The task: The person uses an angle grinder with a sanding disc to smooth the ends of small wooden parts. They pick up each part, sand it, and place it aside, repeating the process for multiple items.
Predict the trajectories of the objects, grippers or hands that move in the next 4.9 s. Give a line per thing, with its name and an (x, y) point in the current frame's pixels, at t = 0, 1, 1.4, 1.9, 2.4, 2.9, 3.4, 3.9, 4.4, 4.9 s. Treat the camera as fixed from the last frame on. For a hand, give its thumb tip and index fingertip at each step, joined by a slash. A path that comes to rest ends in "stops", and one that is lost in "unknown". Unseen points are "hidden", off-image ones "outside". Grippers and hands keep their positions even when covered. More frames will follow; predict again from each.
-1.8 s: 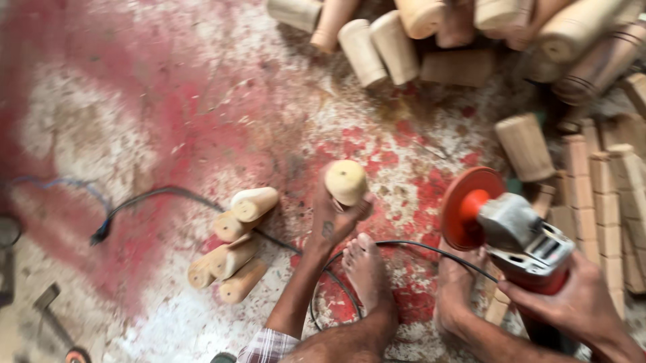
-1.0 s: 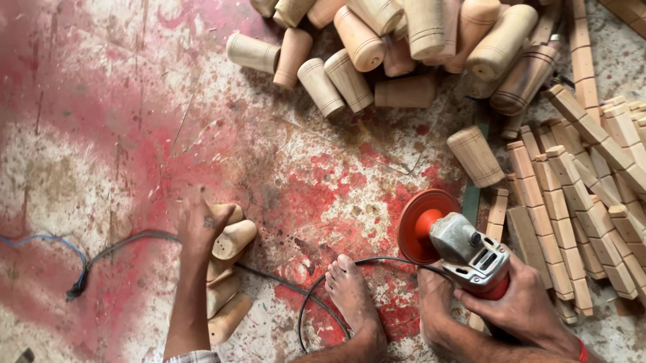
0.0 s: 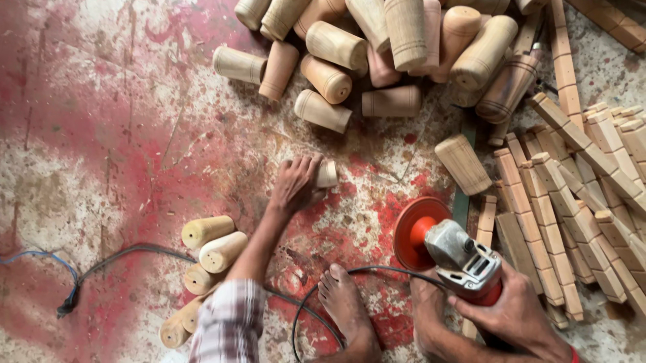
red angle grinder with sanding disc: (464, 264) (464, 254) (456, 253) (454, 256) (451, 259) (448, 264) (446, 266) (452, 266) (460, 260) (460, 254)
pale turned wooden leg: (321, 174) (342, 220) (360, 236) (360, 237) (360, 239) (356, 237) (357, 237) (358, 234) (362, 234) (363, 237)
left hand: (328, 185)/(321, 147) (368, 222)/(347, 198) (382, 239)/(363, 215) (385, 241)/(365, 215) (385, 245)/(364, 217) (383, 245)/(362, 217) (388, 250)/(364, 215) (383, 237)/(363, 211) (387, 236)/(366, 210) (388, 240)/(367, 213)
right hand: (451, 300)/(469, 262) (450, 293)/(474, 237) (449, 302)/(464, 236) (452, 305)/(465, 238) (453, 303)/(462, 233) (448, 305)/(456, 237) (449, 309)/(457, 239) (453, 307)/(458, 238) (451, 303)/(467, 234) (448, 300)/(464, 234)

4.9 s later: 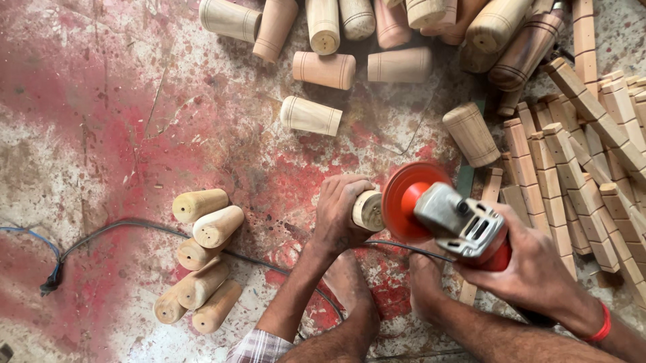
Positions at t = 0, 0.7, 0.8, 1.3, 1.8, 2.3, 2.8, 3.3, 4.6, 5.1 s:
red angle grinder with sanding disc: (463, 226) (489, 215) (485, 214) (482, 219) (480, 225) (467, 231) (459, 232) (462, 228) (465, 228) (468, 230)
pale turned wooden leg: (367, 210) (354, 202) (355, 211) (334, 188) (357, 203) (367, 208) (363, 208) (364, 214) (358, 213) (359, 212)
left hand: (391, 213)/(371, 184) (376, 212)/(363, 183) (367, 210)/(364, 186) (343, 201)/(316, 179) (374, 216)/(355, 183) (391, 218)/(371, 185) (388, 214)/(369, 184) (390, 221)/(367, 189) (385, 227)/(360, 188) (387, 228)/(362, 185)
right hand: (449, 272)/(468, 206) (474, 259)/(501, 199) (475, 262)/(497, 204) (470, 265)/(490, 212) (466, 270)/(488, 219) (461, 278)/(479, 215) (455, 282)/(471, 213) (461, 281)/(471, 219) stops

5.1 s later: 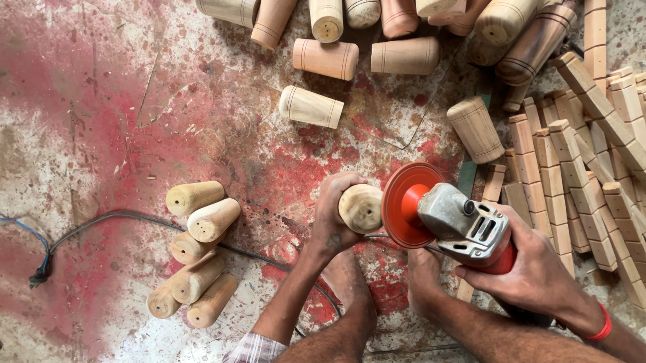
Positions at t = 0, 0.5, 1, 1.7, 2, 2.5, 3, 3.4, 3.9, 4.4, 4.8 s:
red angle grinder with sanding disc: (468, 227) (469, 229) (467, 230) (475, 216) (467, 208) (466, 209) (467, 214) (461, 218) (456, 228) (474, 217) (453, 229)
pale turned wooden leg: (360, 208) (361, 207) (358, 204) (263, 172) (235, 174) (225, 187) stops
pale turned wooden leg: (311, 107) (311, 107) (311, 107) (311, 107) (311, 107) (311, 107) (328, 137) (363, 192) (362, 194) (350, 190) (363, 198)
left hand: (386, 223)/(362, 180) (384, 223)/(364, 181) (379, 221)/(360, 180) (282, 182)/(257, 157) (242, 187)/(226, 164) (282, 134)/(269, 93) (328, 147)/(325, 120) (380, 197)/(366, 169) (385, 195)/(370, 168) (370, 193)/(353, 164) (383, 206)/(374, 174)
right hand: (460, 280)/(471, 213) (459, 279)/(475, 210) (459, 279)/(475, 211) (463, 255)/(482, 204) (454, 248)/(472, 194) (453, 246)/(473, 201) (452, 254)/(473, 204) (451, 264)/(473, 200) (452, 273)/(466, 201) (460, 267)/(479, 199) (452, 271)/(464, 201)

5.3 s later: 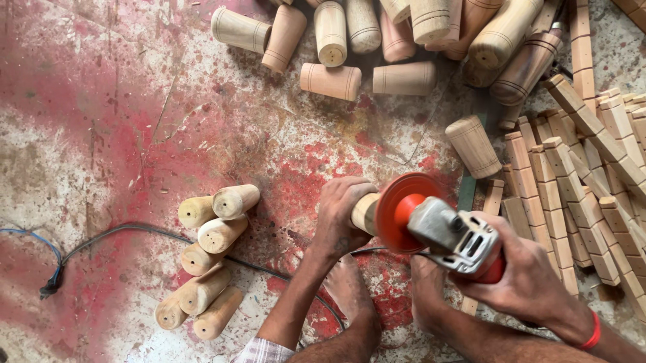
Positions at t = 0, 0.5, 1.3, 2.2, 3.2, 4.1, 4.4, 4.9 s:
red angle grinder with sanding disc: (458, 240) (460, 240) (473, 229) (463, 235) (462, 233) (460, 245) (460, 235) (464, 236)
pale turned wooden leg: (365, 213) (365, 212) (343, 191) (368, 218) (367, 214) (365, 211) (370, 228) (366, 225)
left hand: (386, 215)/(373, 189) (386, 215)/(373, 187) (360, 205)/(327, 174) (387, 230)/(368, 195) (386, 220)/(367, 187) (388, 223)/(366, 189) (390, 238)/(372, 201) (390, 238)/(368, 201)
right hand: (456, 286)/(468, 213) (452, 284)/(468, 216) (460, 272)/(485, 218) (454, 280)/(471, 222) (454, 282)/(471, 217) (454, 291)/(468, 219) (459, 291)/(469, 224) (460, 289)/(470, 224)

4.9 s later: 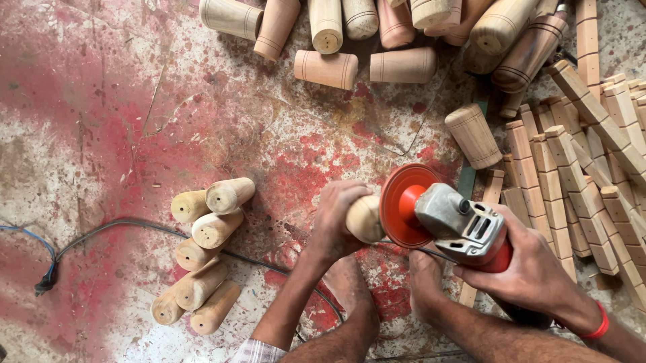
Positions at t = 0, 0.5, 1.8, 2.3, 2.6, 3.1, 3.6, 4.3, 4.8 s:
red angle grinder with sanding disc: (463, 227) (467, 231) (465, 234) (475, 218) (489, 212) (505, 184) (517, 182) (498, 196) (501, 195)
pale turned wooden leg: (364, 218) (358, 209) (361, 204) (368, 214) (359, 212) (297, 210) (265, 226) (246, 220) (246, 220)
pinkish turned wooden leg: (326, 70) (326, 70) (326, 70) (326, 70) (326, 70) (326, 70) (326, 70) (326, 70) (330, 112)
left hand: (388, 230)/(366, 193) (377, 222)/(357, 185) (391, 224)/(362, 182) (383, 224)/(366, 188) (386, 233)/(361, 190) (293, 204)/(285, 186) (290, 222)/(263, 203) (321, 126)/(321, 92) (330, 116)/(331, 82)
right hand: (459, 280)/(470, 215) (461, 284)/(472, 216) (459, 284)/(470, 214) (463, 270)/(484, 206) (478, 256)/(494, 210) (497, 210)/(494, 185) (507, 210)/(497, 193) (490, 218)/(478, 200) (492, 220)/(483, 203)

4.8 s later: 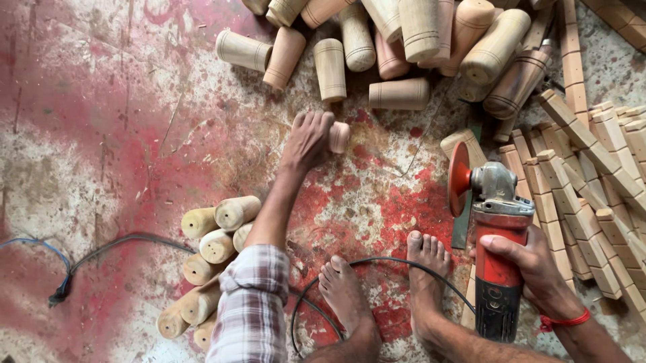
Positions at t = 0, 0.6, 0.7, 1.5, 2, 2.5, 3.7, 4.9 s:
red angle grinder with sanding disc: (500, 217) (471, 236) (464, 240) (454, 251) (454, 253) (453, 258) (457, 260) (458, 254)
pinkish turned wooden leg: (332, 136) (356, 213) (360, 223) (356, 229) (354, 228) (354, 228) (355, 222) (355, 244)
left hand: (333, 140)/(334, 108) (372, 225)/(353, 191) (377, 232)/(356, 197) (380, 235)/(360, 202) (378, 236)/(356, 201) (380, 239)/(358, 202) (384, 244)/(360, 200) (381, 253)/(361, 215)
right hand: (491, 241)/(483, 225) (460, 278)/(476, 237) (459, 288)/(471, 238) (445, 299)/(458, 241) (445, 296)/(459, 242) (449, 303)/(459, 241) (454, 302)/(463, 242) (457, 307)/(462, 250)

